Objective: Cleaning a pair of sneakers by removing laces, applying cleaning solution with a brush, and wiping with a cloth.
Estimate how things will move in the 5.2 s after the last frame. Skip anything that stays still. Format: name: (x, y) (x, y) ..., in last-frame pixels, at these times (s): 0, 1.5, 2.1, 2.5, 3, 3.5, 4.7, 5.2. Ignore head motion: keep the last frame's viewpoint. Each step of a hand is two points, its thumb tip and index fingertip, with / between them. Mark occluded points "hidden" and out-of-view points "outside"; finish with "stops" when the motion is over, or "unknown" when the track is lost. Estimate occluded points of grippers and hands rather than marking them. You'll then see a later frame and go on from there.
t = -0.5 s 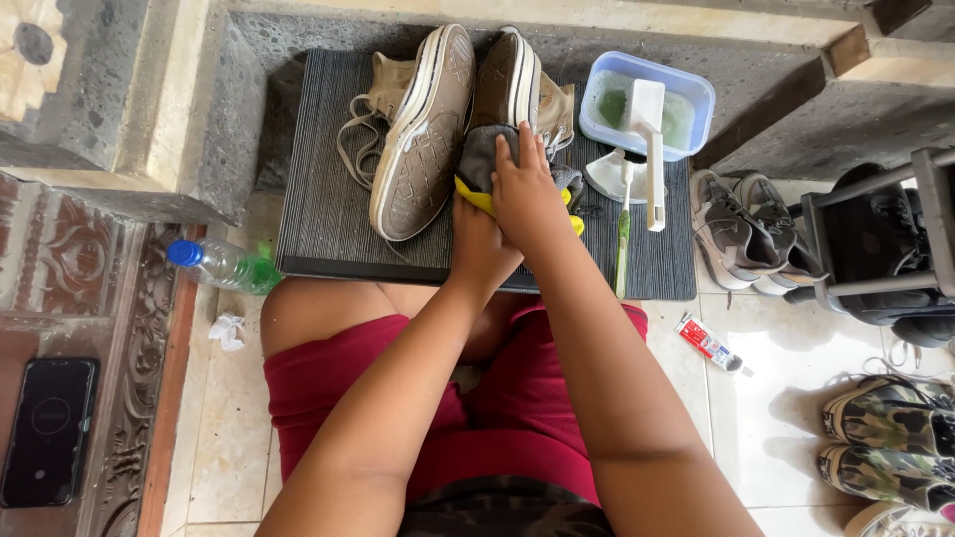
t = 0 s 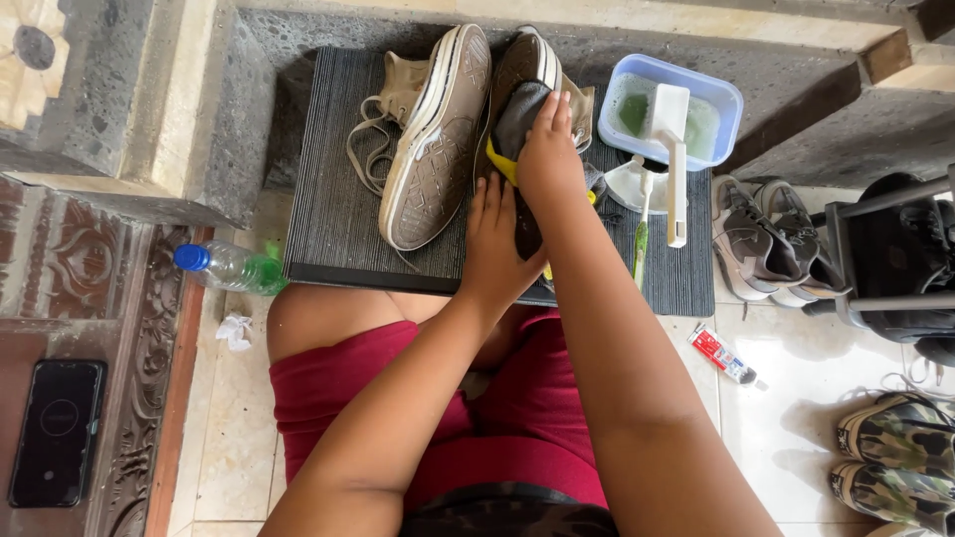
grey and yellow cloth: (531, 146) (494, 198) (503, 118) (494, 114) (497, 215) (490, 161) (501, 219) (492, 188)
left hand: (554, 238)/(510, 182) (424, 209)/(426, 201) (457, 217)/(433, 187) (473, 230)/(452, 198) (465, 208)/(441, 188) (462, 213)/(439, 189) (446, 203)/(439, 188) (462, 221)/(434, 184)
right hand: (535, 136)/(559, 96) (421, 155)/(443, 118) (455, 67)/(494, 29) (455, 63)/(457, 32) (460, 215)/(470, 163) (445, 122)/(460, 89) (452, 197)/(468, 178) (449, 119)/(478, 108)

